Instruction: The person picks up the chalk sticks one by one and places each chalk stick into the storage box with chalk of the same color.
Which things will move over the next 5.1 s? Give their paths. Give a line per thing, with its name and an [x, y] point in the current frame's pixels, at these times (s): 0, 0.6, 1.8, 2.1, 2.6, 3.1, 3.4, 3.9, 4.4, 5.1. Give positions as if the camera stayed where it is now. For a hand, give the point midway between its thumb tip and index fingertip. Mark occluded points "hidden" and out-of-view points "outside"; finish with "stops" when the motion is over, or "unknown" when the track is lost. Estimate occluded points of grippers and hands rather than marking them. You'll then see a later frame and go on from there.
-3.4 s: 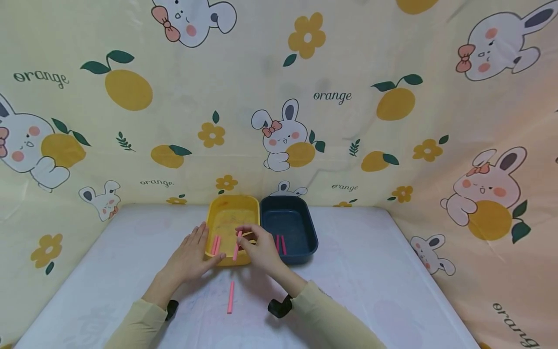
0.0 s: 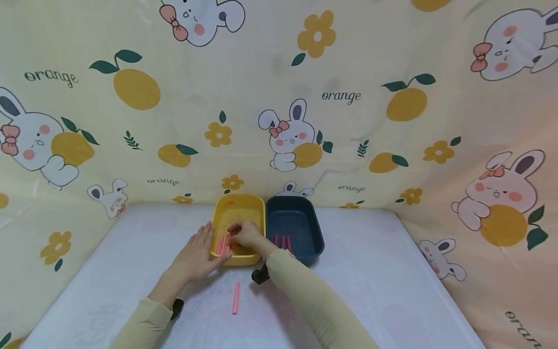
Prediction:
right hand: [234, 235] [234, 230] [245, 245] [244, 260] [241, 286] [239, 293] stops

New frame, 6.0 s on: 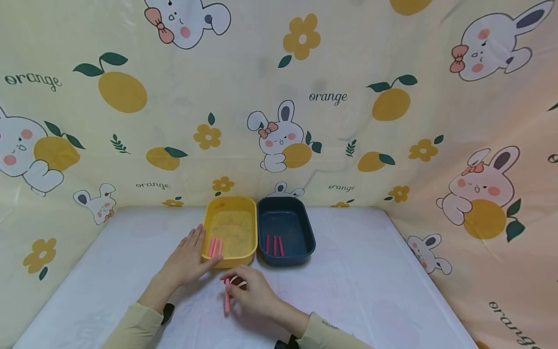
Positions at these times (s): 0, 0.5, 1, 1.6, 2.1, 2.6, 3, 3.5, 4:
pink chalk stick: [228, 296] [231, 278] [233, 258] [233, 244] [229, 242] [228, 245] stops
right hand: [228, 283] [233, 263] [238, 244] [238, 231] [234, 228] [231, 237] [231, 237] [233, 239] [232, 242]

